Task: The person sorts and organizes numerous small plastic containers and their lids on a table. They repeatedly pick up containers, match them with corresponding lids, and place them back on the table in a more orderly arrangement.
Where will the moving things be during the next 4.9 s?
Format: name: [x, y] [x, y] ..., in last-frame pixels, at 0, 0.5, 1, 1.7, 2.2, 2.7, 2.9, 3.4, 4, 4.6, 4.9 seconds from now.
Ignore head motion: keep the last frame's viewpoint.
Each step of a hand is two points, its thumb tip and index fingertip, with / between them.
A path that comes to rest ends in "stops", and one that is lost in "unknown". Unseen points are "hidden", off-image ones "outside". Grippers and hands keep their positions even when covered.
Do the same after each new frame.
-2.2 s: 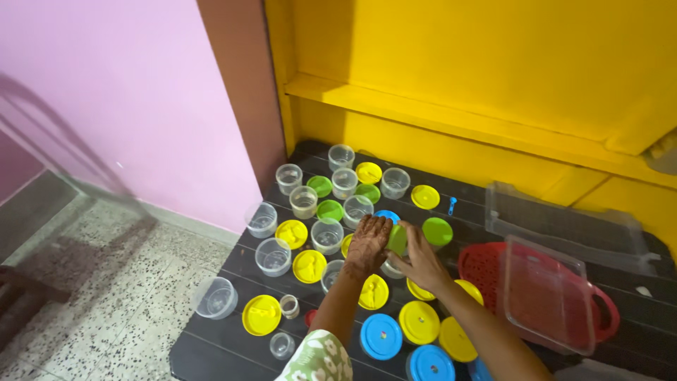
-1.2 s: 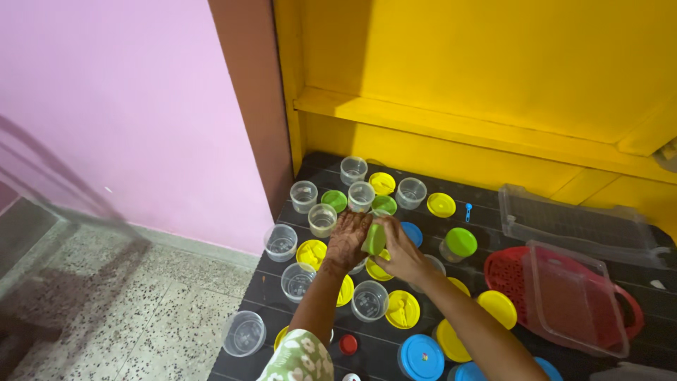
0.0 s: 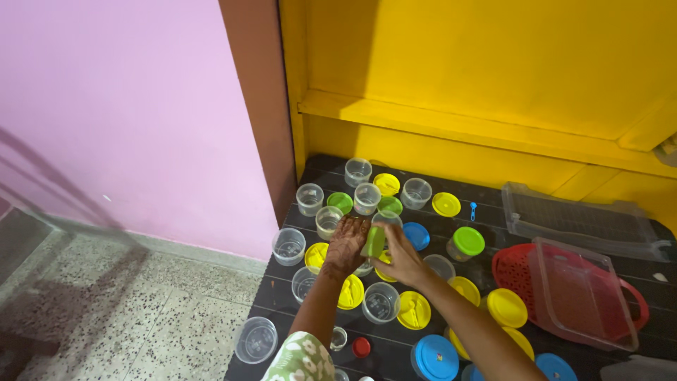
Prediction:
green lid: [374, 241] [371, 239] [369, 240] [374, 240] [383, 244] [401, 250] [408, 253] [410, 250] [409, 242] [459, 221] [488, 221]
small clear container: hidden hidden hidden hidden hidden [392, 246] [399, 249] [399, 245] [396, 234] [426, 222] [449, 214]
left hand: [366, 258]/[367, 218] [362, 255]/[365, 217] [357, 256]/[363, 216] [366, 251]/[368, 217] [371, 259]/[377, 221] [390, 261]/[394, 224] [395, 264]/[401, 225] [390, 264]/[403, 219] [388, 251]/[392, 213] [423, 236]/[422, 200] [444, 221]/[445, 191]
right hand: [369, 260]/[375, 223] [361, 253]/[372, 219] [363, 257]/[367, 221] [366, 257]/[376, 221] [379, 264]/[386, 226] [398, 268]/[406, 232] [405, 271]/[414, 233] [407, 268]/[416, 230] [400, 257]/[415, 228] [451, 235]/[465, 228] [478, 230]/[488, 228]

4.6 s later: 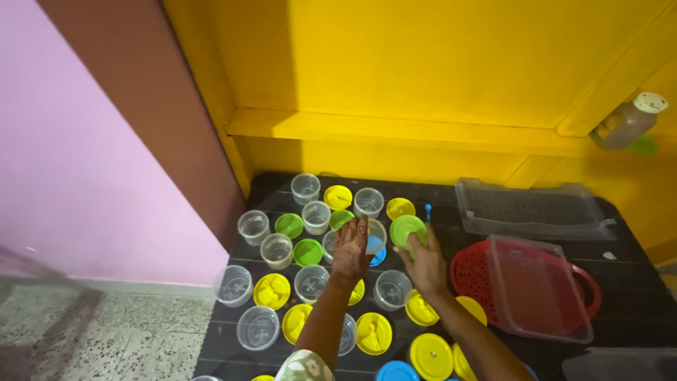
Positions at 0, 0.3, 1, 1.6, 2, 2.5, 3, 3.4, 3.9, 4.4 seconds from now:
green lid: [407, 231] [438, 225] [426, 239] [435, 244] stops
small clear container: [371, 237] [396, 224] [415, 217] [415, 240] [418, 237] [407, 239] [411, 241] stops
small yellow spoon: hidden hidden hidden hidden [418, 238] [423, 232] [427, 225] [431, 221] [438, 249] hidden
left hand: [371, 251]/[364, 215] [392, 232]/[388, 202] [413, 230]/[404, 199] [422, 258]/[404, 222] [421, 249]/[404, 217] [418, 249]/[408, 229] [422, 255]/[402, 224] [422, 258]/[397, 227] [420, 269]/[393, 227] [402, 259]/[380, 232]
right hand: [397, 249]/[411, 239] [426, 238]/[436, 235] [416, 250]/[420, 245] [427, 261]/[439, 252] [422, 231]/[423, 228] [401, 237]/[402, 240] [413, 234]/[412, 237] [437, 229]/[441, 225] [445, 251]/[447, 252] [425, 252]/[420, 225]

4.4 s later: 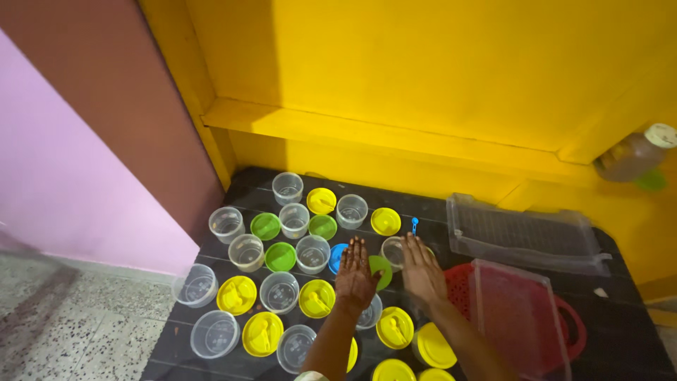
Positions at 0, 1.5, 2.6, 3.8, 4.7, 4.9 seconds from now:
green lid: [378, 272] [375, 267] [361, 284] [356, 283] [354, 298] [352, 306]
small clear container: hidden [368, 280] [349, 282] [346, 273] [344, 285] [343, 288]
left hand: [382, 271]/[362, 240] [360, 290]/[346, 260] [349, 302]/[339, 251] [338, 282]/[339, 246] [335, 303]/[340, 262] [336, 297]/[340, 262]
right hand: [408, 266]/[406, 237] [360, 276]/[376, 251] [350, 283]/[383, 252] [342, 292]/[373, 251] [346, 300]/[366, 271] [342, 322]/[353, 280]

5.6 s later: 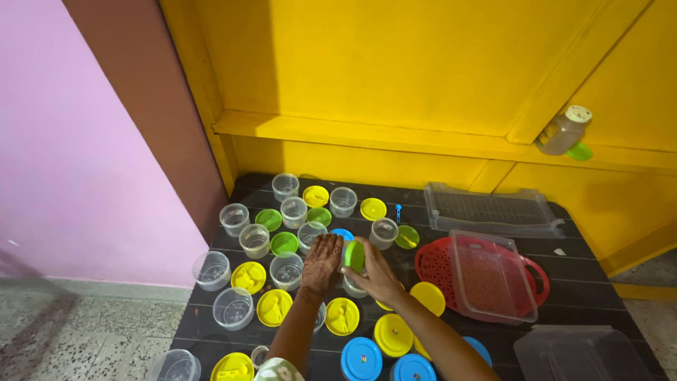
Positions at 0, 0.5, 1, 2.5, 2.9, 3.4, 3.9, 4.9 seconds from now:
green lid: [354, 257] [356, 257] [356, 262] [401, 265] [398, 264] [395, 264] [395, 264] hidden
small clear container: [345, 257] [346, 257] [345, 260] [381, 247] [382, 245] [376, 249] stops
left hand: [339, 264]/[339, 235] [342, 265]/[341, 236] [343, 266]/[347, 237] [386, 261]/[372, 227] [387, 267]/[368, 228] [382, 267]/[360, 231] [384, 273]/[363, 237] [369, 245]/[356, 220]
right hand: [344, 270]/[358, 240] [346, 269]/[366, 234] [349, 277]/[356, 242] [396, 267]/[413, 259] [392, 267]/[409, 259] [390, 267]/[406, 259] [388, 268]/[404, 259] [378, 244]/[388, 220]

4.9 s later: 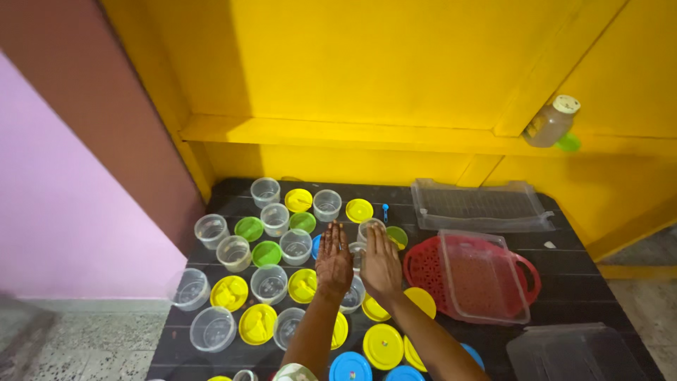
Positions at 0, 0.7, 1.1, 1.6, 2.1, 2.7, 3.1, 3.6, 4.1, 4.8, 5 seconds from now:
yellow lid: [419, 304] [419, 304] [419, 304] [419, 304] [419, 304] [422, 298] [422, 300] [424, 288] [389, 300] [367, 311] [366, 320]
clear container with yellow spoon: hidden hidden hidden hidden hidden hidden hidden [408, 298] [377, 298] [355, 306] [354, 307]
left hand: [355, 251]/[340, 225] [346, 265]/[334, 237] [368, 300]/[361, 268] [409, 318]/[401, 287] [416, 308]/[407, 278] [405, 311]/[399, 283] [406, 319]/[399, 286] [406, 303]/[394, 263] [379, 311]/[375, 269] [354, 319]/[357, 280] [347, 319]/[357, 281]
right hand: [362, 251]/[372, 225] [348, 270]/[364, 238] [368, 308]/[388, 279] [418, 324]/[439, 295] [418, 314]/[439, 286] [411, 313]/[422, 281] [407, 319]/[418, 280] [411, 302]/[434, 269] [382, 303]/[391, 277] [359, 334]/[365, 286] [358, 339]/[362, 288]

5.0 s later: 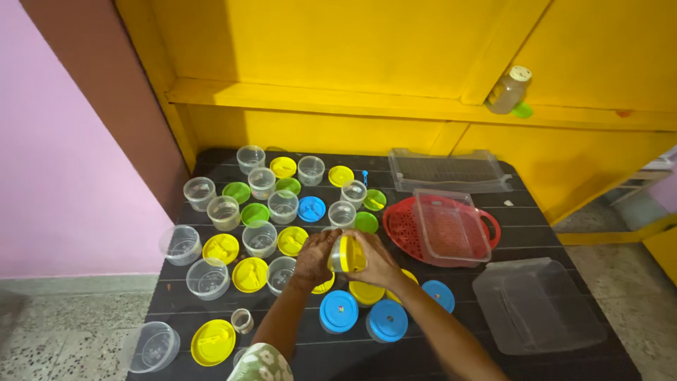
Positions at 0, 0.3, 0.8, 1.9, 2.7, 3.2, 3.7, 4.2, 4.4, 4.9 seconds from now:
yellow lid: [350, 253] [350, 253] [355, 258] [406, 238] [381, 266] [349, 319] [350, 369] [350, 371] [348, 367] [348, 358]
clear container with yellow spoon: [337, 254] [340, 255] [344, 257] [379, 248] [359, 272] [317, 324] outside [314, 380] [313, 377] [312, 355]
left hand: [331, 266]/[340, 230] [332, 267]/[341, 232] [343, 269]/[350, 231] [385, 263]/[378, 219] [369, 291]/[347, 255] [333, 339]/[296, 310] outside/[294, 365] outside/[297, 364] outside/[296, 358] [324, 378]/[301, 335]
right hand: [343, 276]/[345, 229] [347, 248]/[356, 238] [348, 278]/[353, 238] [396, 260]/[404, 215] [375, 290]/[386, 246] [341, 348]/[352, 297] outside/[355, 347] outside/[358, 348] outside/[359, 344] [345, 371]/[356, 341]

